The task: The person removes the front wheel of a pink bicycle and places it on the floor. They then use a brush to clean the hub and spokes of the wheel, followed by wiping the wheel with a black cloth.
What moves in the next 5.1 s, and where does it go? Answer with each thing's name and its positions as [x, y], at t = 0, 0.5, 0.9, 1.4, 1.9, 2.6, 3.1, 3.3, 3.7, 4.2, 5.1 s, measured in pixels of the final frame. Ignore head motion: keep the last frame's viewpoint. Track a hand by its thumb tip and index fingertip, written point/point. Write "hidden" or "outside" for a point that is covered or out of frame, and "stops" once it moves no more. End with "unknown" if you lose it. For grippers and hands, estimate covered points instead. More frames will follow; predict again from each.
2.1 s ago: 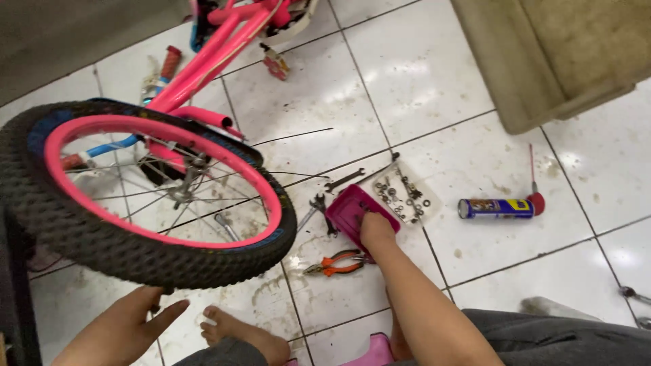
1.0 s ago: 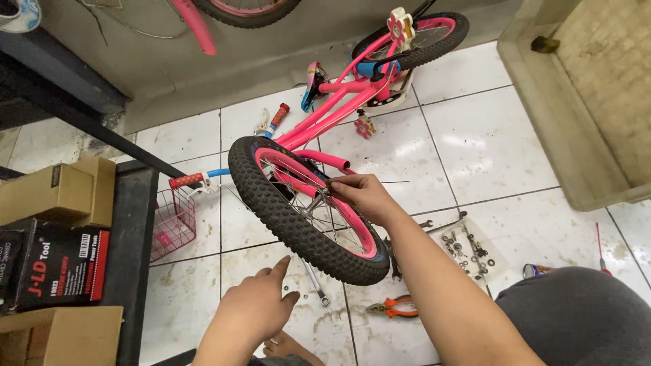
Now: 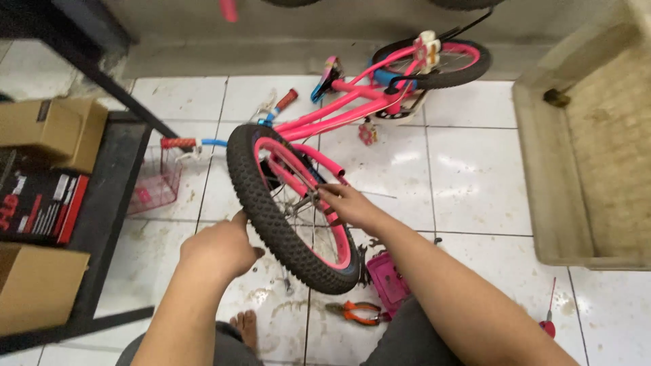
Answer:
front bicycle wheel with pink rim: [294, 207] [294, 207] [294, 207] [294, 207] [294, 207] [294, 207] [294, 207] [294, 207] [294, 207] [294, 207] [267, 209]
small metal axle nut: hidden hidden hidden hidden hidden hidden hidden hidden [364, 200] [191, 225] [267, 215]
left hand: [260, 252]/[239, 220] [246, 264]/[225, 238] [247, 278]/[238, 239] [240, 290]/[240, 243] [252, 260]/[245, 237] [217, 285]/[214, 258] [181, 306]/[171, 279] [196, 292]/[189, 274] [247, 242]/[245, 222] [197, 234]/[202, 212] [257, 216]/[262, 210]
right hand: [320, 187]/[322, 185] [308, 189]/[308, 183] [310, 197]/[305, 181] [310, 199]/[305, 182] [334, 205]/[330, 191] [386, 273]/[390, 273] [392, 274]/[391, 271] [385, 261]/[386, 256] [365, 205]/[368, 199] [195, 238]/[184, 226] [276, 211]/[291, 194]

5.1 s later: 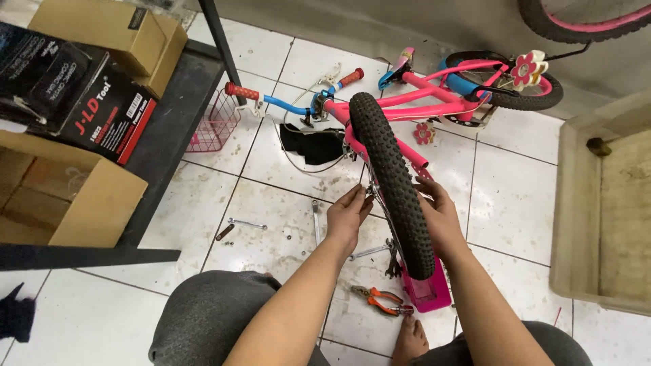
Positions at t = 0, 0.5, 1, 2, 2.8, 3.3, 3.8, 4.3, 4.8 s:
right hand: [413, 189]/[417, 179] [405, 180]/[410, 168] [400, 184]/[405, 174] [398, 188]/[403, 179] [409, 181]/[413, 173] [407, 178]/[409, 170] [404, 177]/[407, 170] stops

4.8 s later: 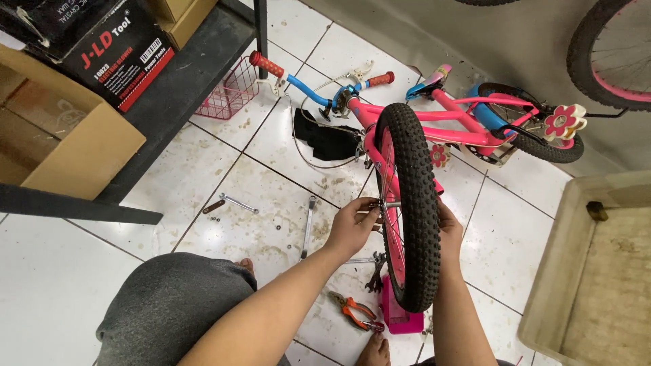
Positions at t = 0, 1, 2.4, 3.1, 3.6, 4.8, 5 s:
right hand: [416, 205]/[423, 196] [420, 203]/[426, 194] [423, 199]/[421, 193] [422, 196]/[419, 195] [422, 194]/[420, 192] [426, 198]/[425, 194] [429, 197]/[427, 194]

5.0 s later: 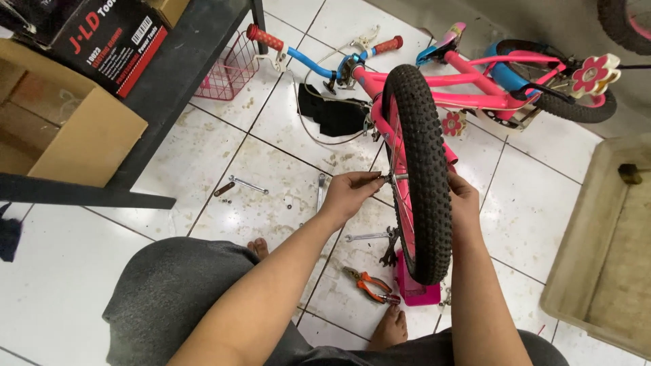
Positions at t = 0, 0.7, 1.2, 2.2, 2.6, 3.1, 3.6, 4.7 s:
front bicycle wheel with pink rim: [417, 175] [417, 168] [422, 165] [412, 165] [400, 169] [403, 175] [405, 167] [394, 151]
left hand: [379, 184]/[376, 176] [308, 224]/[309, 213] [281, 226]/[287, 213] [348, 202]/[348, 191] [379, 176]/[377, 167] [383, 180]/[381, 173] [382, 173]/[381, 169] [401, 199]/[398, 192]
right hand: [439, 175]/[437, 172] [445, 169]/[441, 165] [450, 165]/[447, 162] [443, 168]/[438, 162] [436, 172]/[429, 160] [440, 180]/[435, 170] [439, 176]/[436, 166] [464, 206]/[458, 199]

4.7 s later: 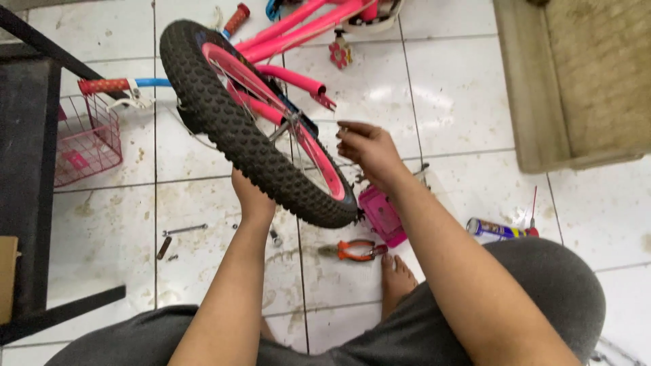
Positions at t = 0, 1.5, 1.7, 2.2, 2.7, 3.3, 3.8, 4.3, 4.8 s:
front bicycle wheel with pink rim: [259, 126] [242, 131] [242, 131] [242, 131] [274, 135] [306, 150] [396, 157] [483, 177] [432, 170]
left hand: [293, 165]/[291, 160] [370, 232]/[355, 215] [348, 232]/[323, 220] [217, 193]/[197, 170] [181, 116]/[239, 127] [213, 114]/[270, 109] [266, 118]/[272, 123] [291, 199]/[270, 191] [293, 223]/[278, 207]
right hand: [341, 139]/[342, 133] [377, 214]/[377, 221] [383, 223]/[381, 222] [383, 204]/[381, 199] [340, 164]/[324, 154] [327, 235]/[336, 206] [462, 209]/[449, 182] [610, 171]/[558, 138] [474, 158]/[473, 156]

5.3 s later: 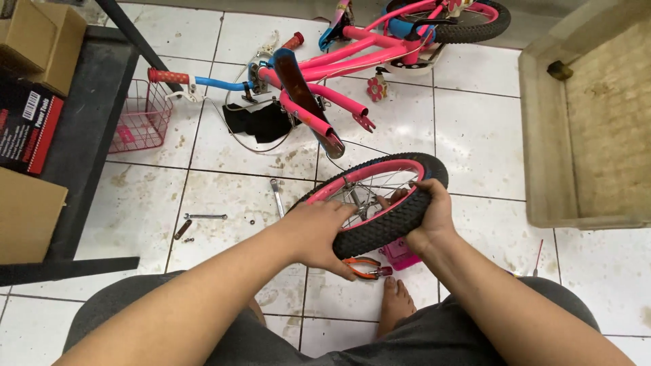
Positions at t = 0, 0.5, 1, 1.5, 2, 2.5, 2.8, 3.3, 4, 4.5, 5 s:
front bicycle wheel with pink rim: [368, 205] [340, 196] [330, 183] [327, 182] [338, 189] [338, 185] [338, 186] [329, 184] [320, 181] [307, 184] [318, 185]
magenta plastic parts tub: [402, 250] [402, 250] [402, 250] [402, 250] [402, 250] [402, 250] [402, 250] [402, 250] [401, 229] [420, 226] [437, 228]
clear lid holding nuts and washers: [440, 227] [440, 227] [440, 227] [440, 227] [440, 227] [440, 227] [440, 227] [440, 227] [440, 227] [455, 223] [471, 220]
left hand: [352, 275]/[354, 209] [309, 219]/[330, 183] [292, 190]/[317, 163] [292, 189]/[318, 165] [313, 197]/[330, 172] [311, 192]/[327, 167] [312, 193]/[330, 167] [319, 191]/[327, 161] [315, 190]/[324, 165] [305, 193]/[317, 168] [310, 193]/[325, 166]
right hand: [419, 181]/[414, 183] [389, 157]/[381, 174] [386, 170]/[407, 202] [407, 220]/[413, 207] [402, 208]/[412, 183] [398, 205]/[408, 187] [396, 204]/[407, 184] [385, 199]/[392, 173] [399, 247]/[419, 212] [402, 243]/[415, 219] [389, 236]/[391, 217]

